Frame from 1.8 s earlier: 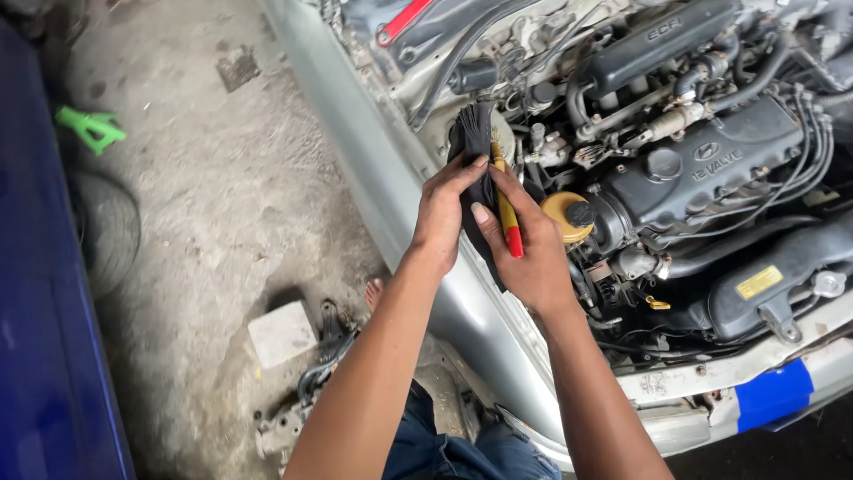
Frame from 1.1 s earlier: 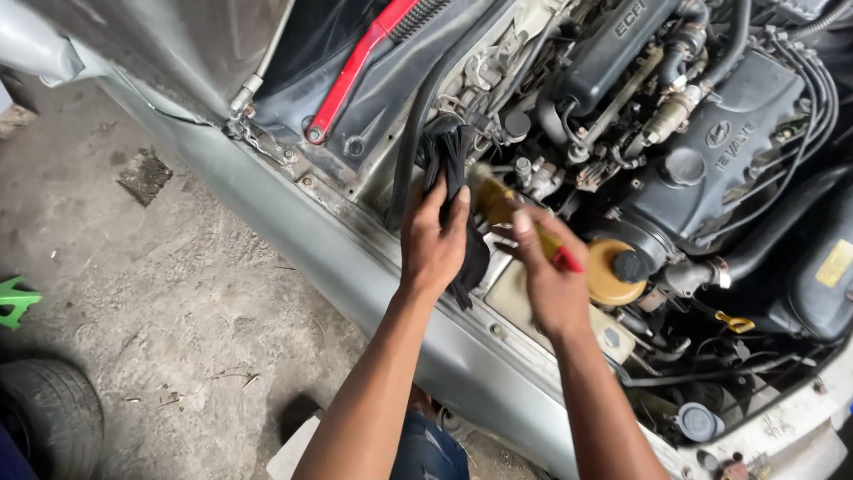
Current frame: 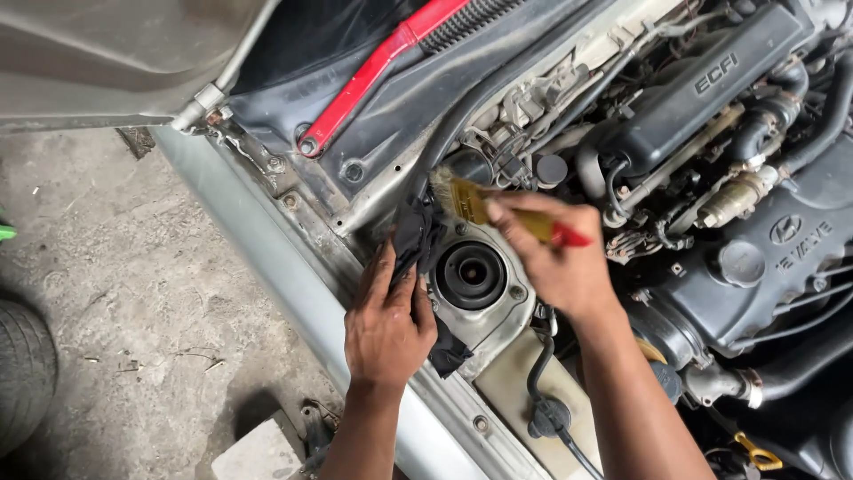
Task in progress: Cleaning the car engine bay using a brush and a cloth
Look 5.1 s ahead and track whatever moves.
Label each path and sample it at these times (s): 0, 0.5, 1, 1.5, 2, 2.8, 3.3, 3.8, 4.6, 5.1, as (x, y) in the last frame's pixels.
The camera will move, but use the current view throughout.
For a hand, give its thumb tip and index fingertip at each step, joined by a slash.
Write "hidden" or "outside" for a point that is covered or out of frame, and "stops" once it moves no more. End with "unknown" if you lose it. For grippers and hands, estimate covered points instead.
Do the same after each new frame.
yellow paintbrush with red tip: (509, 213) (510, 165) (529, 223) (527, 232) (515, 232) (566, 182) (579, 185) (552, 212) (585, 186) (578, 149)
right hand: (488, 224)/(483, 211) (478, 169)/(477, 156) (512, 220)/(509, 209) (510, 225)/(508, 215) (503, 215)/(501, 209) (558, 160)/(555, 161) (589, 169)/(587, 164) (541, 186)/(538, 186) (583, 176)/(581, 170) (582, 127)/(570, 131)

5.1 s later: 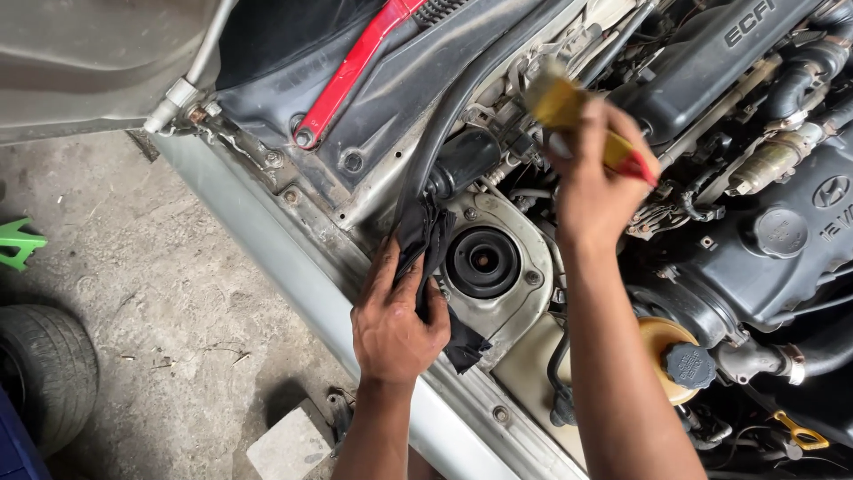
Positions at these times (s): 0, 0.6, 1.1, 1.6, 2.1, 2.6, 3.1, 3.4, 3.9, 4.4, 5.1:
yellow paintbrush with red tip: (589, 123) (565, 101) (563, 108) (575, 89) (598, 82) (536, 142) (548, 148) (525, 161) (534, 208) (535, 215) (564, 179)
right hand: (593, 98)/(580, 103) (549, 90)/(539, 81) (557, 84)/(548, 88) (558, 72)/(546, 81) (577, 67)/(566, 74) (515, 140)/(514, 138) (524, 145)/(520, 142) (501, 150)/(494, 148) (527, 181)/(522, 191) (531, 193)/(523, 189) (556, 161)/(544, 153)

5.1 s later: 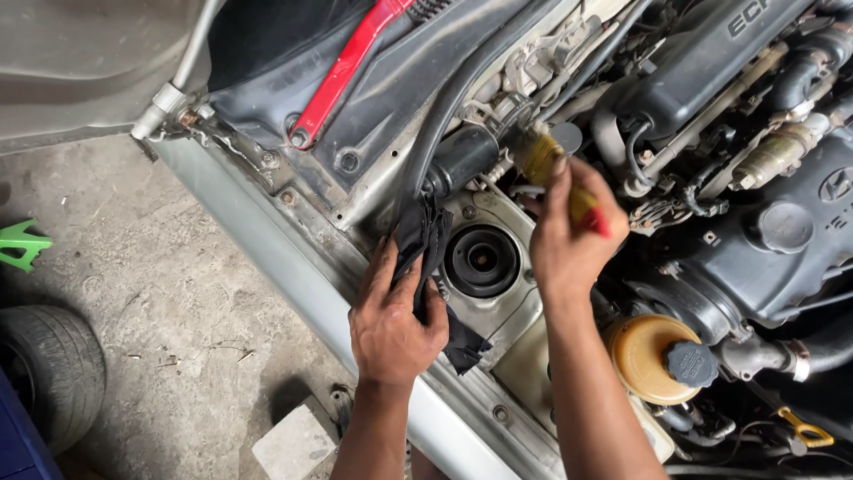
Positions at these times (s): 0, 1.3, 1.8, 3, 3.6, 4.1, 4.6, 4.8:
black cloth: (425, 248) (426, 251) (426, 248) (527, 106) (509, 142) (536, 141) (488, 139) (478, 148)
yellow paintbrush with red tip: (562, 177) (555, 177) (506, 252) (516, 243) stops
left hand: (423, 280)/(421, 248) (424, 285)/(425, 252) (428, 285)/(422, 249) (510, 149)/(526, 121) (498, 185)/(509, 172) (513, 185)/(506, 160) (478, 189)/(486, 147) (475, 196)/(473, 163)
right hand: (554, 159)/(541, 151) (541, 155)/(538, 155) (477, 261)/(481, 246) (495, 259)/(501, 241) (492, 257)/(497, 243) stops

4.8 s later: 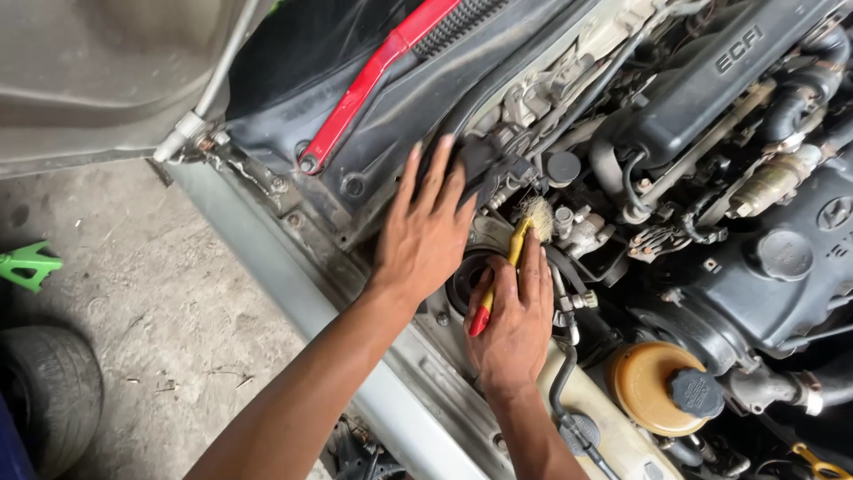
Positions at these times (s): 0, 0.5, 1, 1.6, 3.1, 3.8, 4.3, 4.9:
black cloth: (477, 167) (460, 182) (445, 183) (495, 184) (485, 153) (437, 179) (405, 197) (424, 222)
left hand: (473, 212)/(472, 181) (461, 206)/(446, 158) (462, 195)/(447, 170) (479, 232)/(489, 205) (499, 191)/(489, 153) (476, 173)/(486, 149) (481, 180)/(489, 119) (441, 232)/(448, 203)

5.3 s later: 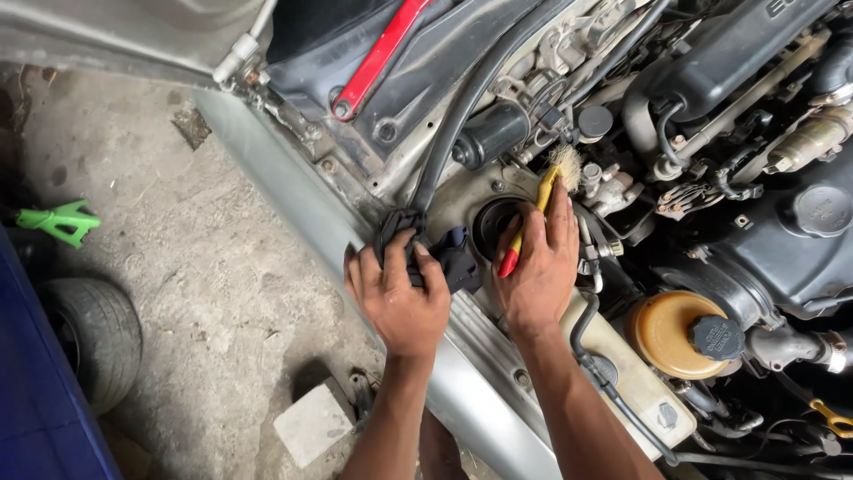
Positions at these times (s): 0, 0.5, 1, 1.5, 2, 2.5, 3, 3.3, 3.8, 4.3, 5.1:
black cloth: (426, 251) (442, 267) (440, 260) (440, 259) (444, 255) (444, 251) (434, 252) (423, 250) (421, 247) (420, 246) (422, 262)
yellow paintbrush with red tip: (540, 209) (518, 201) (452, 193) (462, 184) (430, 150) (441, 204) (430, 201) (439, 195) stops
black rubber seal strip: (480, 77) (480, 77) (480, 77) (480, 77) (457, 87) stops
left hand: (414, 246)/(414, 234) (425, 256)/(429, 261) (422, 249)/(423, 253) (430, 248)/(429, 250) (420, 240)/(412, 206) (423, 242)/(392, 195) (422, 243)/(393, 197) (421, 242)/(392, 198) (421, 245)/(394, 198) (420, 240)/(391, 196) (418, 247)/(390, 205)
right hand: (515, 226)/(520, 209) (487, 198)/(488, 195) (432, 210)/(435, 199) (443, 178)/(441, 179) (412, 153)/(404, 156) (433, 210)/(428, 201) (438, 218)/(442, 206) (435, 219)/(435, 187) (436, 204)/(429, 173) (444, 207)/(432, 177) (437, 202)/(442, 217)

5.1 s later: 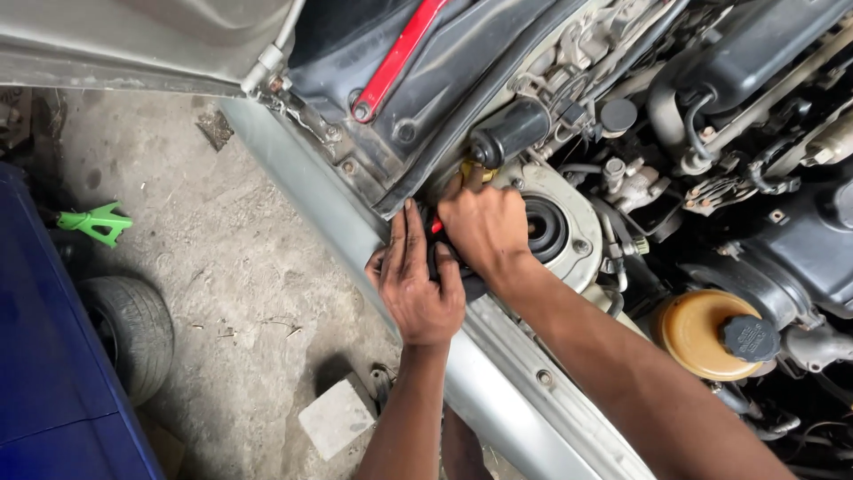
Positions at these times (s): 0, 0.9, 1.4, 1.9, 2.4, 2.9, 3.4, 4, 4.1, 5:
black cloth: (446, 261) (446, 253) (463, 253) (462, 260) (458, 276) (423, 293) (399, 286) stops
yellow paintbrush with red tip: (460, 189) (443, 226) (483, 198) (513, 231) (510, 249) (517, 266) (508, 284) (578, 358) (565, 331) (521, 235)
left hand: (442, 246)/(414, 205) (440, 247)/(406, 204) (441, 249)/(404, 202) (439, 263)/(406, 205) (433, 272)/(399, 224) (461, 296)/(420, 286) (424, 287)/(411, 298) stops
right hand: (459, 200)/(464, 216) (461, 260)/(457, 247) (482, 218)/(474, 221) (481, 249)/(471, 241) (494, 280)/(476, 257) (498, 288)/(486, 271) (489, 309)/(490, 305) (567, 377)/(543, 366) (570, 348)/(536, 345) (506, 261)/(486, 249)

